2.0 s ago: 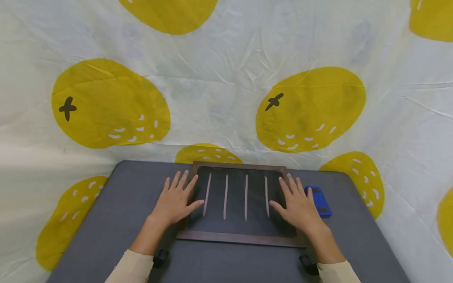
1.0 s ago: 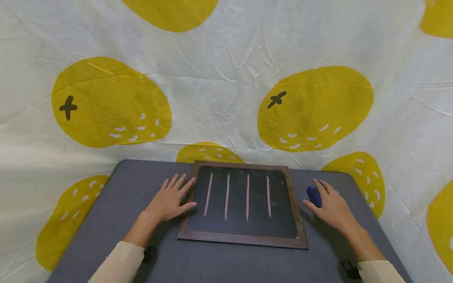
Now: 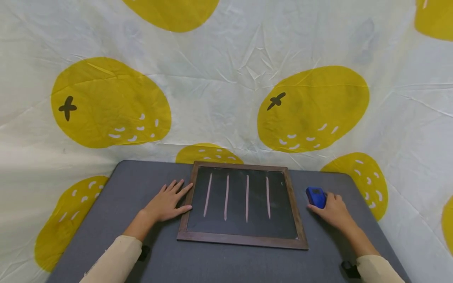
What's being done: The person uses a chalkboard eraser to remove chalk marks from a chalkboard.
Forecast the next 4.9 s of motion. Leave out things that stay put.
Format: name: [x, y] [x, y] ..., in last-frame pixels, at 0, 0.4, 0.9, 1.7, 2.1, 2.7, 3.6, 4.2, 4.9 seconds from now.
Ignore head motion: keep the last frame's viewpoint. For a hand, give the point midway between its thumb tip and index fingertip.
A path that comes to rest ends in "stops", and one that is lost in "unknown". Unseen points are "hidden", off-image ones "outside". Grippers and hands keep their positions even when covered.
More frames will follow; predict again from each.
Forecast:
blue chalkboard eraser: [320, 201] [320, 201] [319, 199] [301, 191] [289, 193] [273, 212] [271, 219] [268, 204] [267, 182]
right hand: [325, 201] [325, 201] [326, 198] [306, 192] [294, 195] [278, 214] [274, 219] [273, 203] [272, 181]

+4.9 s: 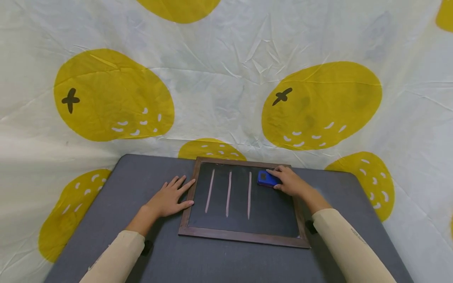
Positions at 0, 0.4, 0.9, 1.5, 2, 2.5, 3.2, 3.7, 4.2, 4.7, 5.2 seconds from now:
blue chalkboard eraser: [270, 179] [269, 172] [269, 172] [273, 179] [276, 200] [275, 224] [275, 217] [272, 200] [270, 182] [268, 170] [268, 171]
right hand: [275, 179] [275, 172] [275, 171] [279, 178] [281, 200] [280, 224] [279, 218] [277, 200] [276, 182] [275, 170] [274, 170]

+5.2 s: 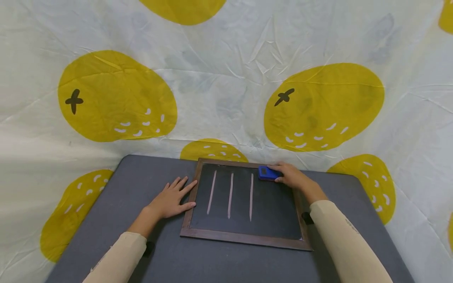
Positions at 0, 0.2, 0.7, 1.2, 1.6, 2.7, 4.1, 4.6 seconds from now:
blue chalkboard eraser: [270, 174] [271, 175] [271, 185] [274, 204] [276, 219] [259, 224] [250, 176] [250, 171]
right hand: [276, 173] [276, 175] [277, 186] [279, 204] [281, 221] [263, 226] [255, 177] [256, 172]

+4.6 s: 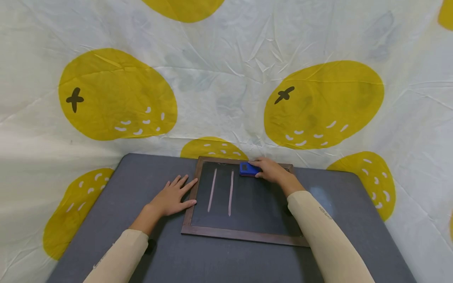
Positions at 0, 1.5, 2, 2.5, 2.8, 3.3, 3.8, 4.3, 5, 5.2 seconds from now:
blue chalkboard eraser: [251, 169] [254, 221] [254, 221] [254, 200] [254, 187] [253, 171] [252, 170] [251, 173] [249, 194] [248, 202]
right hand: [256, 170] [259, 223] [259, 222] [260, 201] [260, 187] [259, 172] [257, 170] [256, 174] [254, 194] [254, 203]

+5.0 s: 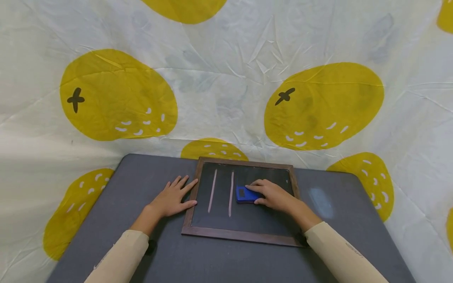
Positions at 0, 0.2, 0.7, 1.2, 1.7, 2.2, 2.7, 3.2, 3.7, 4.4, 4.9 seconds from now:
blue chalkboard eraser: [249, 195] [248, 203] [245, 219] [241, 219] [233, 210] [232, 190] [233, 173] [235, 168] [236, 176] [236, 210] [235, 221]
right hand: [254, 195] [254, 203] [250, 219] [244, 220] [236, 211] [236, 192] [239, 174] [241, 169] [241, 177] [241, 212] [239, 224]

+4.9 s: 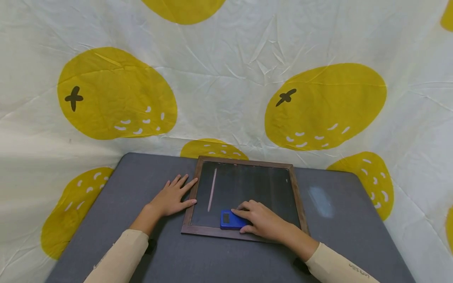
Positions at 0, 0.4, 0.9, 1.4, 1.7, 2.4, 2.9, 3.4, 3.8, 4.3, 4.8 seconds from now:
blue chalkboard eraser: [235, 220] [234, 213] [233, 192] [233, 173] [233, 168] [234, 171] [233, 188] [232, 207] [226, 217] [215, 220] [208, 214]
right hand: [239, 222] [238, 214] [237, 193] [238, 174] [238, 168] [239, 171] [239, 190] [236, 210] [230, 219] [219, 222] [212, 216]

